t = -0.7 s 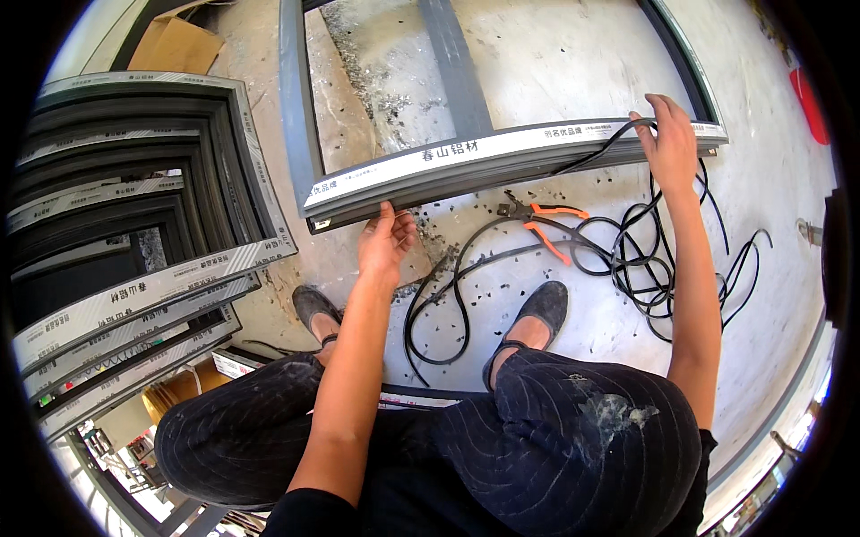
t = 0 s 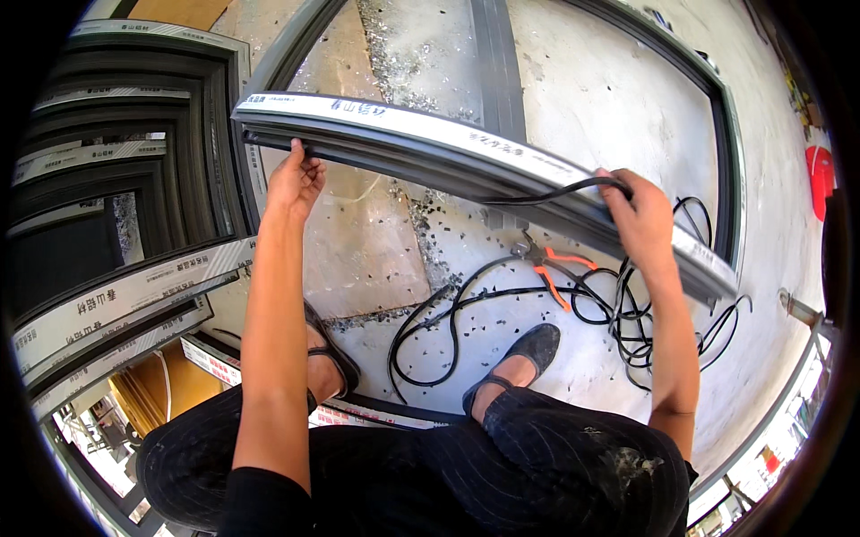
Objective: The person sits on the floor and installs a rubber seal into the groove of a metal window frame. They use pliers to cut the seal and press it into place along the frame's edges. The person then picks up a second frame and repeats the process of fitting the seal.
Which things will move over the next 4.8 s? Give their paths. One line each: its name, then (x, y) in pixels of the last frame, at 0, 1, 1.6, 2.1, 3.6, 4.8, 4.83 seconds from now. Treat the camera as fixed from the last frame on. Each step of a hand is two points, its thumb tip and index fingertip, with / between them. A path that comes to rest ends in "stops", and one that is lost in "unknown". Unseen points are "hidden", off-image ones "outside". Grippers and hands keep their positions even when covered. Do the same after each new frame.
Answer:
dark metal window frame with crossbar and white tape: (500, 154) (509, 184) stops
black rubber seal strip: (558, 193) (579, 273) (610, 292) (615, 294) (607, 294) stops
left hand: (293, 141)/(307, 154) (421, 183)/(421, 194) (443, 191)/(441, 206) (468, 206)/(467, 221) (551, 253)/(543, 266) (408, 180)/(415, 193) (415, 182)/(421, 195)
right hand: (603, 185)/(609, 189) (640, 320)/(648, 291) (676, 341)/(691, 308) (667, 331)/(689, 298) (650, 310)/(684, 289) (639, 303)/(670, 281) (638, 303)/(669, 281)

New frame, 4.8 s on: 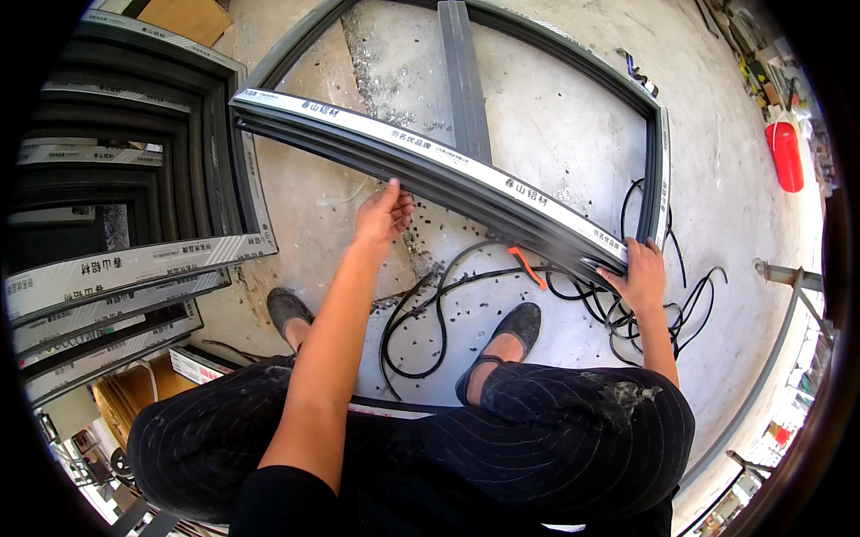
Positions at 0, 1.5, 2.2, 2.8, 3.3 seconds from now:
left hand: (396, 181)/(401, 193) (454, 212)/(461, 225) (494, 223)/(495, 238) (405, 185)/(420, 199) (406, 185)/(419, 197)

